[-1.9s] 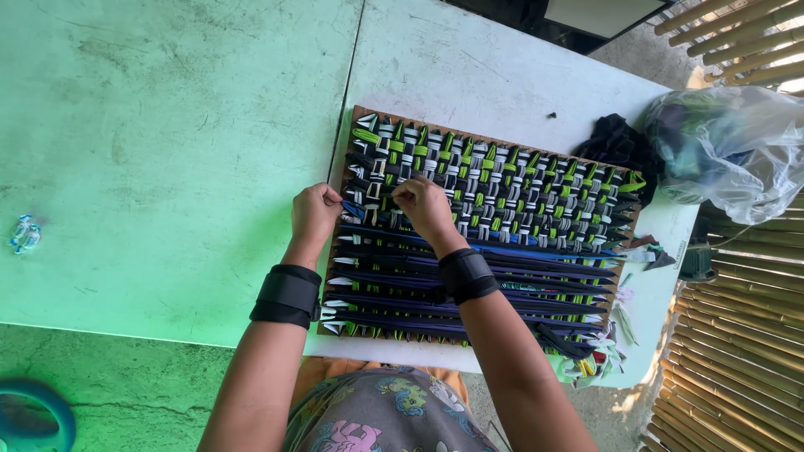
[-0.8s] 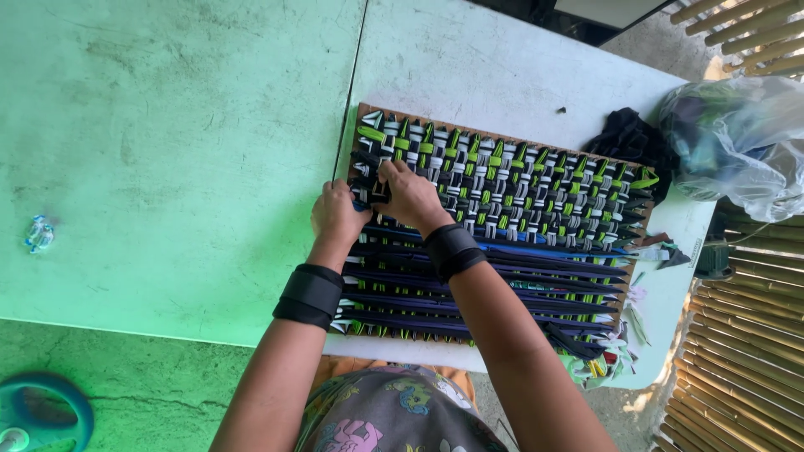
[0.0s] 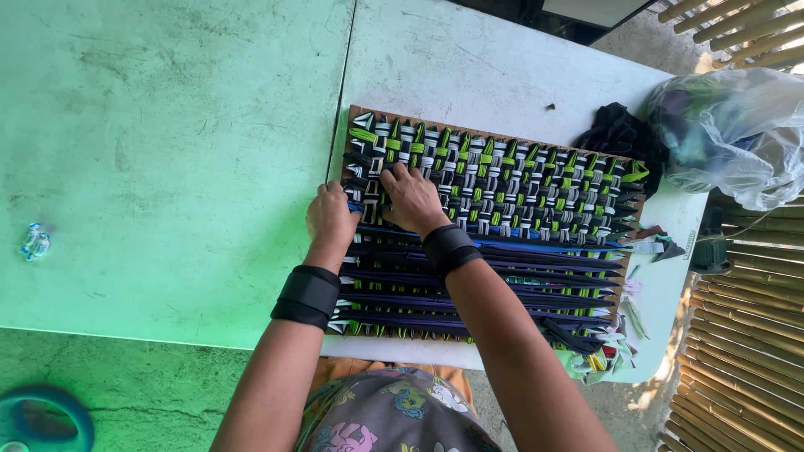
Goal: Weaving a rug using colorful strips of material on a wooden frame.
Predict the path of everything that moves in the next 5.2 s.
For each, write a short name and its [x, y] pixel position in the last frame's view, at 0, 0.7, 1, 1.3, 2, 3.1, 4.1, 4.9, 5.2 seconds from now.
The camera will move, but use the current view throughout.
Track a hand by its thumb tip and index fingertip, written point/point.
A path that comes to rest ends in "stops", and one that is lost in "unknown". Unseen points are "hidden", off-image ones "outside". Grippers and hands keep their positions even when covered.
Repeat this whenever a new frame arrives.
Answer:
left hand: [358, 215]/[337, 188] [361, 207]/[353, 203] [367, 219]/[351, 201] [363, 208]/[349, 195] [378, 225]/[351, 193] [393, 235]/[395, 220] [391, 234]/[409, 211] [407, 209]/[397, 209] [411, 210]/[393, 214]
right hand: [386, 217]/[388, 181] [391, 209]/[388, 203] [385, 216]/[386, 205] [388, 206]/[389, 199] [399, 204]/[403, 178] [407, 194]/[408, 191] [424, 204]/[424, 200] [420, 212]/[423, 199] [418, 215]/[423, 207]

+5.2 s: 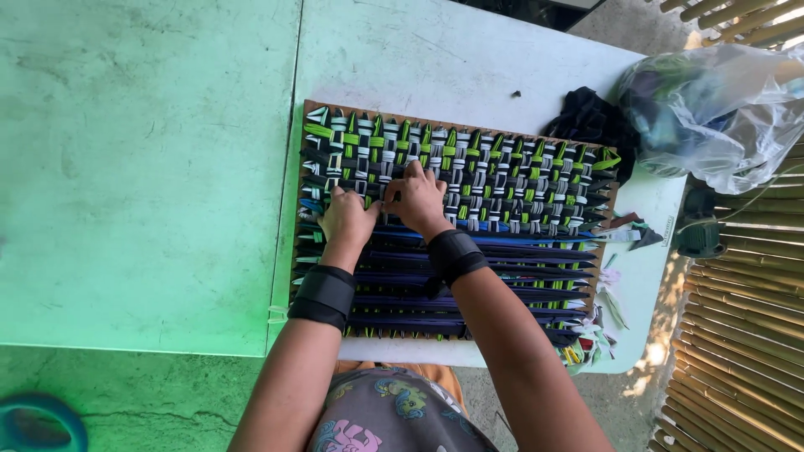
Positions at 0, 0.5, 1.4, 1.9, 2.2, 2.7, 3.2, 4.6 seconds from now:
blue and black fabric strip: [460, 226] [459, 229] [463, 227] [460, 231] [460, 231] [432, 228] [436, 229] [446, 229]
navy fabric strip with blue edge: [477, 240] [477, 240] [477, 240] [477, 240] [477, 240] [477, 240] [431, 240] [444, 242]
left hand: [379, 207]/[361, 212] [372, 207]/[355, 205] [360, 228]/[351, 183] [346, 217]/[352, 181] [345, 212]/[346, 177] [379, 225]/[386, 210] [385, 250]/[392, 229] [425, 280]/[430, 239]
right hand: [385, 212]/[389, 203] [382, 212]/[391, 189] [393, 216]/[393, 183] [378, 221]/[378, 183] [379, 216]/[383, 190] [410, 217]/[409, 161] [410, 206]/[413, 160] [423, 216]/[418, 139]

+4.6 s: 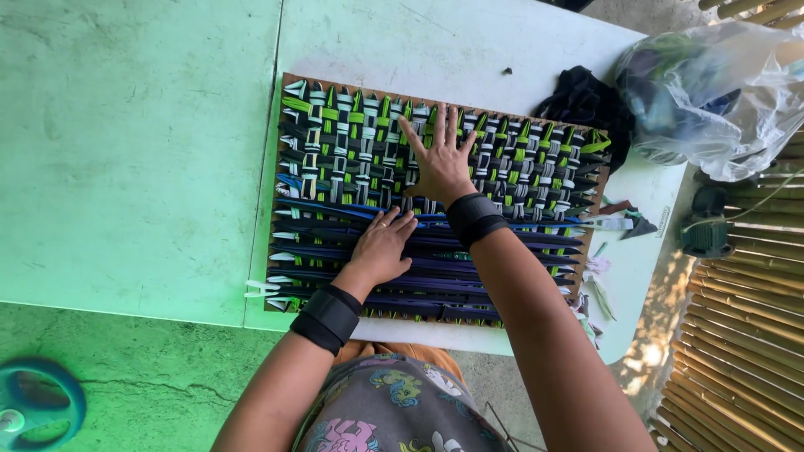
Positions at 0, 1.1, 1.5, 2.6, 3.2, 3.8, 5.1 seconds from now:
left hand: [407, 262]/[414, 221] [405, 271]/[415, 223] [370, 195]/[380, 148] [425, 247]/[433, 225] [431, 254]/[440, 231] [454, 260]/[463, 222] [467, 286]/[475, 248]
right hand: [407, 197]/[403, 115] [400, 204]/[395, 131] [438, 205]/[429, 132] [429, 206]/[431, 137] [446, 207]/[433, 150] [462, 202]/[465, 147] [475, 203]/[473, 145]

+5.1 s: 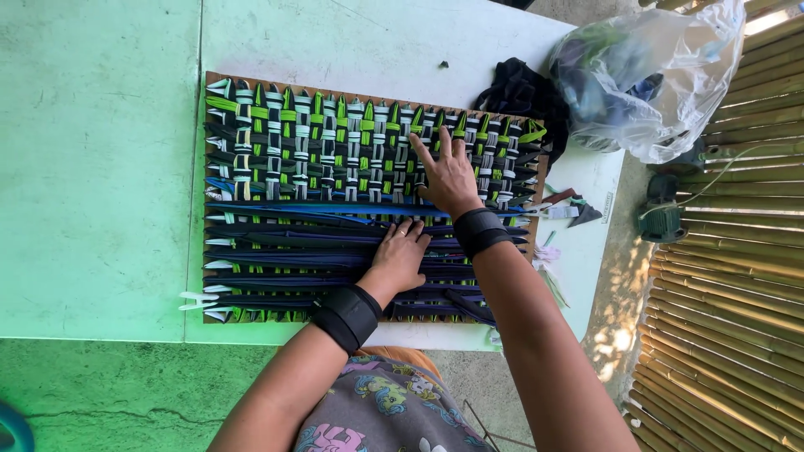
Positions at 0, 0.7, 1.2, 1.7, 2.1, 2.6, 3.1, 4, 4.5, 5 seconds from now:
left hand: [419, 276]/[425, 237] [413, 268]/[422, 231] [407, 269]/[422, 232] [425, 264]/[421, 208] [439, 267]/[436, 218] [439, 266]/[431, 219] [451, 254]/[433, 205] [444, 263]/[438, 215] stops
right hand: [422, 192]/[411, 133] [419, 167]/[423, 102] [410, 209]/[396, 139] [434, 191]/[431, 126] [442, 194]/[428, 132] [441, 182]/[439, 178] [444, 192]/[441, 185] [445, 187]/[447, 183] [446, 201]/[454, 178] [452, 206]/[453, 176]

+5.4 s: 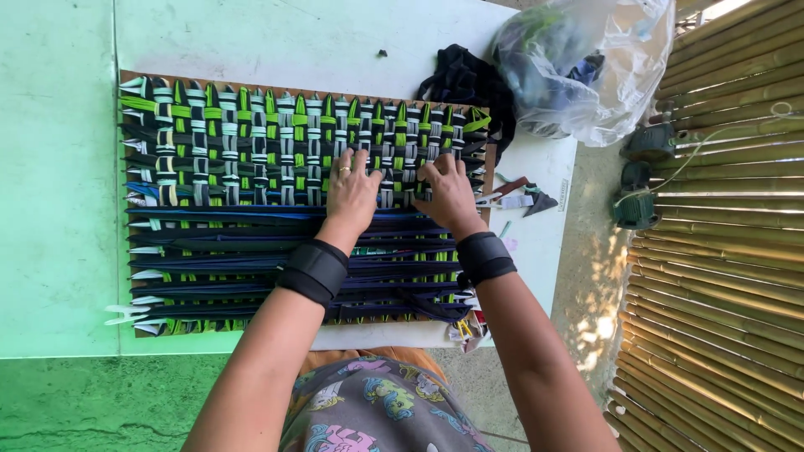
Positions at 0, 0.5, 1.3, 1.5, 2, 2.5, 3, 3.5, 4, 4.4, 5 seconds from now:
white clothespin: [490, 200] [490, 200] [490, 200] [490, 200] [490, 200] [490, 200] [490, 200] [490, 200] [476, 197] [469, 203] [481, 224]
pink fabric scrap: [510, 245] [510, 245] [510, 245] [510, 245] [511, 232] [512, 219] [503, 182] stops
navy fabric strip with blue edge: [301, 213] [301, 213] [301, 213] [301, 213] [301, 213] [301, 213] [305, 214] [329, 209] [293, 208] [280, 212] [288, 210]
left hand: [368, 194]/[374, 184] [373, 207]/[377, 177] [411, 201]/[405, 171] [410, 201]/[405, 170] [398, 227]/[401, 185] [387, 228]/[391, 187] [300, 221]/[290, 206] [210, 206]/[213, 194] [244, 211]/[241, 204] [348, 217]/[346, 203] [351, 209]/[354, 197]
right hand: [419, 204]/[422, 175] [425, 203]/[427, 174] [441, 205]/[451, 182] [450, 217]/[454, 205] [495, 224]/[493, 219] [512, 222]/[518, 222] [442, 219]/[439, 212] [401, 226]/[398, 212] [466, 217]/[466, 198] [476, 211]/[475, 190] [487, 230]/[486, 220]

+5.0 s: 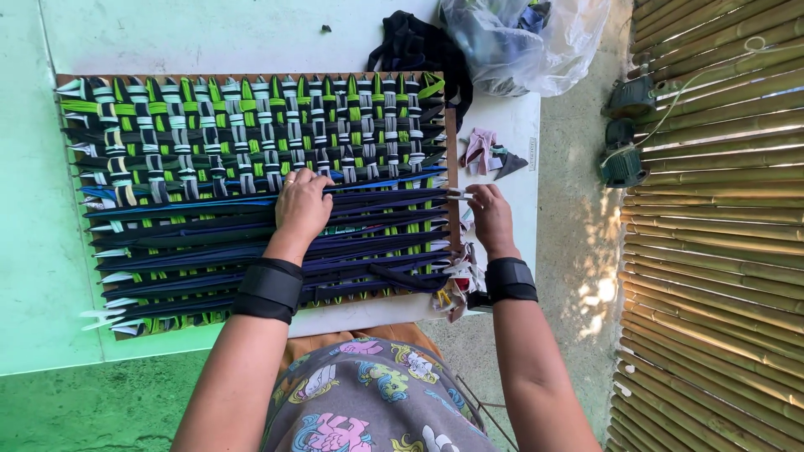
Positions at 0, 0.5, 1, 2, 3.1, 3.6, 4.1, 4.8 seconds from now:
navy fabric strip with blue edge: [261, 202] [272, 201] [304, 201] stops
left hand: [329, 197]/[330, 185] [247, 206]/[242, 197] [143, 224]/[138, 212] [147, 233]/[123, 200] [150, 212]/[138, 182] [157, 190]/[155, 174] [181, 214]/[156, 168] [211, 195]/[209, 167]
right hand: [470, 201]/[468, 191] [450, 199]/[451, 175] [267, 215]/[268, 199] [196, 231]/[187, 196] [196, 217]/[184, 174] [215, 217]/[208, 177] [227, 211]/[218, 175] [229, 209]/[220, 178]

